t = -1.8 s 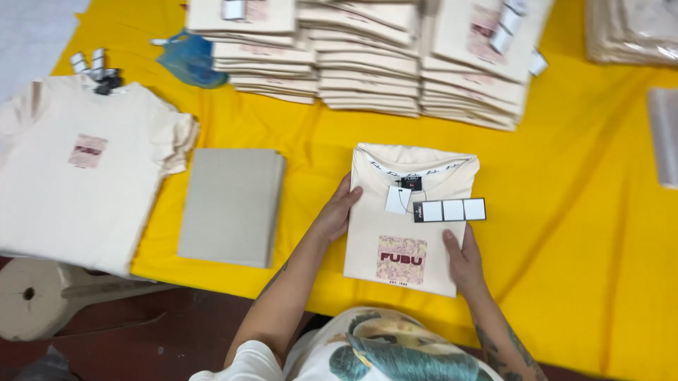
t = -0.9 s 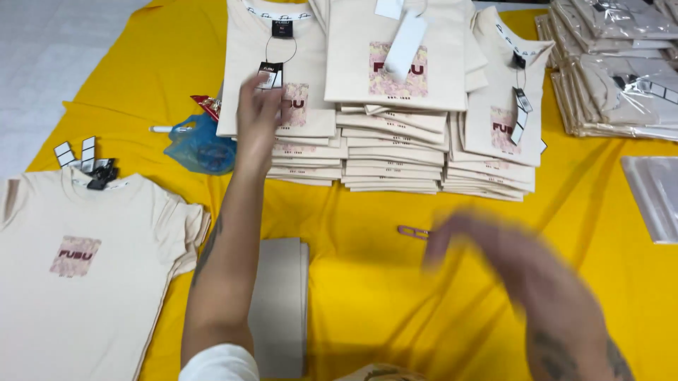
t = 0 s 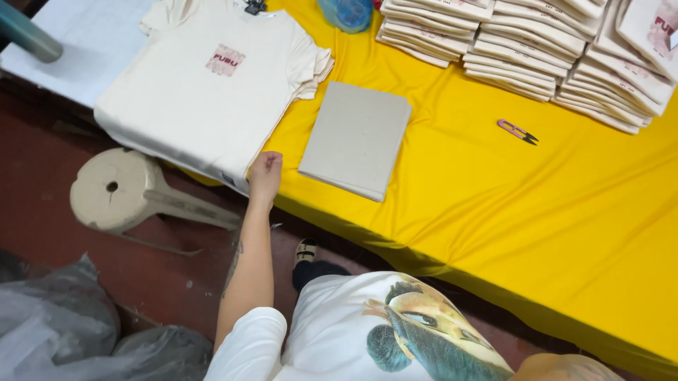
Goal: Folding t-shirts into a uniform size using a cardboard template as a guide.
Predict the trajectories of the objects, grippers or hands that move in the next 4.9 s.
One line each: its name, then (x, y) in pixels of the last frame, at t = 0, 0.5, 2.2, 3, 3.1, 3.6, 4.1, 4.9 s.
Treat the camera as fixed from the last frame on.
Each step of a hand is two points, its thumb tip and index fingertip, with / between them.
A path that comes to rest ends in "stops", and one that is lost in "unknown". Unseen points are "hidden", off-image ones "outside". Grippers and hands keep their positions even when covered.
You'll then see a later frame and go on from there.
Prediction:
cream FUBU t-shirt with hang tags: (207, 90) (215, 93) (386, 311) (610, 325) (578, 261) (526, 216) (520, 221) (532, 213)
left hand: (278, 157)/(279, 154) (260, 147)/(260, 141) (218, 228)/(205, 220) (485, 180)/(485, 175) (474, 129)/(474, 126) (466, 187)/(442, 161) (425, 190)/(418, 183) (434, 123)/(440, 108)

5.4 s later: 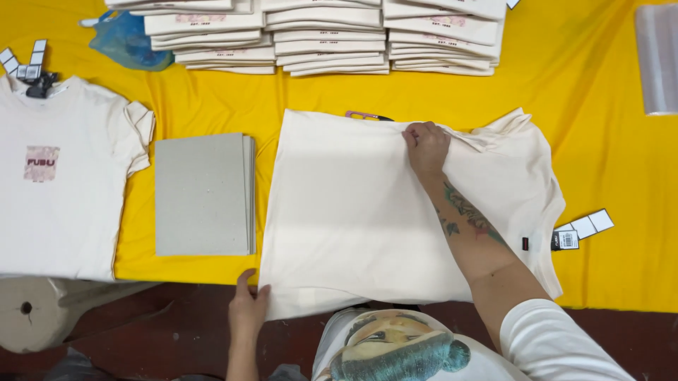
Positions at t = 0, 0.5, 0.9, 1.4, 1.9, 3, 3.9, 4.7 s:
cream FUBU t-shirt with hang tags: (403, 217) (403, 212) (417, 216) stops
grey cardboard template sheet: (201, 195) (201, 195) (201, 195) (197, 195) (206, 196) (250, 164) (499, 249) (509, 251)
left hand: (263, 286)/(251, 271) (255, 227)/(231, 211) (251, 224)/(228, 213) (245, 213)/(217, 203) (249, 215)/(221, 208) (266, 218)/(270, 204) (529, 214)/(533, 201) (539, 215)/(559, 200)
right hand: (409, 131)/(409, 131) (444, 174)/(448, 168) (449, 205)/(460, 183) (482, 262)/(497, 246) (491, 265)/(507, 253) (508, 263)/(521, 251) (551, 309)/(539, 302) (507, 251)/(526, 234)

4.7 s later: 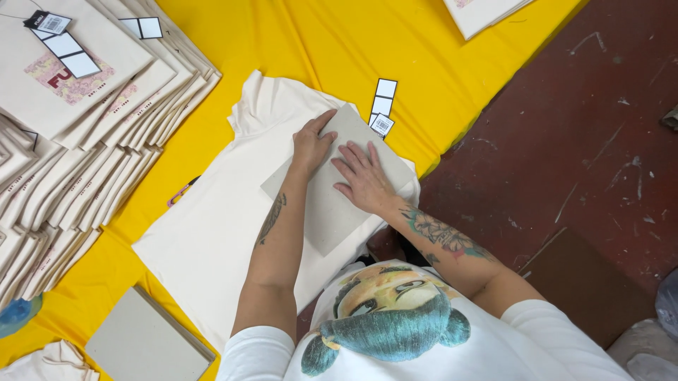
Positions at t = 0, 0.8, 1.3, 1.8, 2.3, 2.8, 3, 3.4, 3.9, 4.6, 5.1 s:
cream FUBU t-shirt with hang tags: (265, 217) (271, 225) (276, 242) (288, 239) (289, 239) (279, 242) (276, 238) (275, 249) (290, 238) (281, 242) (278, 239)
grey cardboard template sheet: (337, 180) (293, 242) stops
left hand: (334, 133)/(334, 109) (281, 132)/(264, 124) (359, 220)/(360, 210) (201, 231)/(202, 220) (193, 331)/(191, 327) (200, 324)/(188, 308) (196, 321)/(194, 310) (251, 267)/(241, 257) (371, 250)/(359, 246) (307, 204)/(317, 188) (348, 192)/(337, 179)
right hand: (334, 183)/(332, 159) (332, 188)/(328, 161) (352, 169)/(349, 146) (333, 192)/(339, 174) (330, 187)/(324, 159) (325, 185)/(321, 163) (323, 186)/(321, 164) (327, 176)/(331, 153) (336, 165)/(339, 145) (356, 186)/(356, 168) (356, 167)/(364, 157)

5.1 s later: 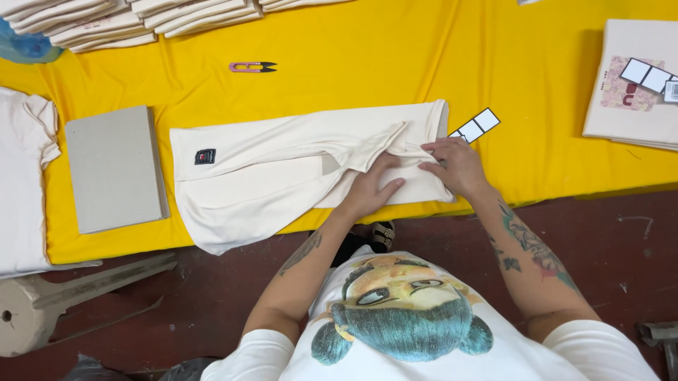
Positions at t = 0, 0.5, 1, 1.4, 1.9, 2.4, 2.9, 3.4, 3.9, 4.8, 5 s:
left hand: (401, 178)/(399, 161) (405, 169)/(411, 153) (377, 125)/(377, 115) (301, 227)/(298, 202) (178, 191)/(164, 185) (165, 192)/(157, 185) (193, 184)/(193, 176) (332, 177)/(333, 174) (335, 175)/(345, 168) (397, 169)/(401, 148) (400, 164)/(399, 154)
right hand: (419, 165)/(431, 162) (422, 161)/(426, 144) (407, 164)/(424, 139) (419, 150)/(419, 146) (422, 147)/(425, 147) stops

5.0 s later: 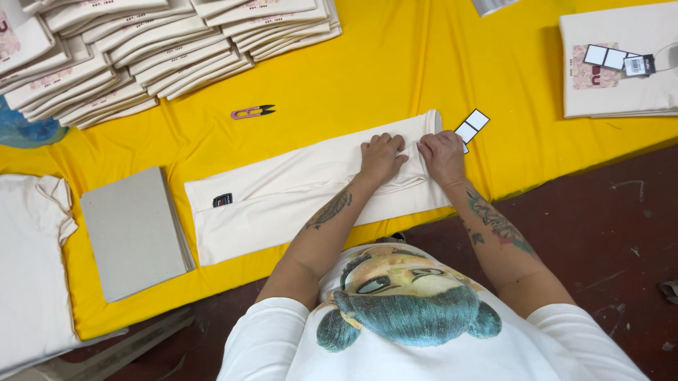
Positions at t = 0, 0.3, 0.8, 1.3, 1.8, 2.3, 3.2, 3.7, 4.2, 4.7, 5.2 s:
cream FUBU t-shirt with hang tags: (316, 188) (315, 189) (318, 187) (340, 178) (395, 156) (416, 158) (415, 160) (415, 165) (484, 126) (379, 151) (385, 149)
left hand: (403, 158)/(400, 150) (405, 154)/(402, 152) (251, 182)/(233, 168) (234, 193)/(239, 186) (471, 133)/(456, 126) (381, 178)/(382, 164) (395, 205)/(394, 172) (355, 176)/(336, 164) (413, 132)/(461, 118) (340, 214)/(360, 199) (374, 180)/(383, 166)
right hand: (418, 142)/(423, 142) (412, 152)/(414, 151) (384, 184)/(392, 162) (350, 234)/(348, 200) (358, 243)/(357, 218) (484, 175)/(512, 168) (468, 148)/(482, 138) (422, 162)/(444, 145) (477, 129)/(476, 131) (454, 168)/(457, 162) (441, 148)/(454, 144)

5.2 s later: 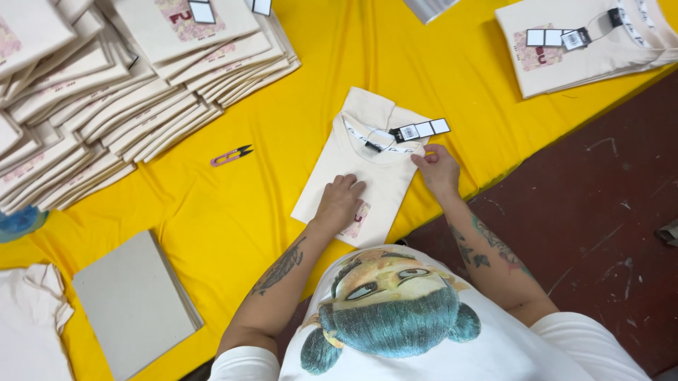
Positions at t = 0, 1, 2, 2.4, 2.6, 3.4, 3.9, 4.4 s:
cream FUBU t-shirt with hang tags: (362, 169) (363, 152) (362, 158) (361, 158) (361, 157) (372, 159) (367, 157) (359, 163)
pink thread snips: (231, 156) (231, 156) (231, 156) (242, 155) (273, 132) (384, 116) (240, 107) (222, 104)
left hand: (359, 200)/(365, 186) (342, 145)/(352, 142) (326, 131)/(326, 120) (251, 158)/(244, 151) (281, 132)/(281, 130) (380, 124)/(385, 124) (338, 124)/(338, 109) (365, 140)/(369, 137)
right hand: (414, 157)/(426, 150) (410, 109)/(420, 102) (389, 121)/(387, 119) (394, 119)/(392, 119) (394, 119)/(392, 119) (396, 117)/(395, 118) (387, 102)/(405, 89) (370, 131)/(359, 121)

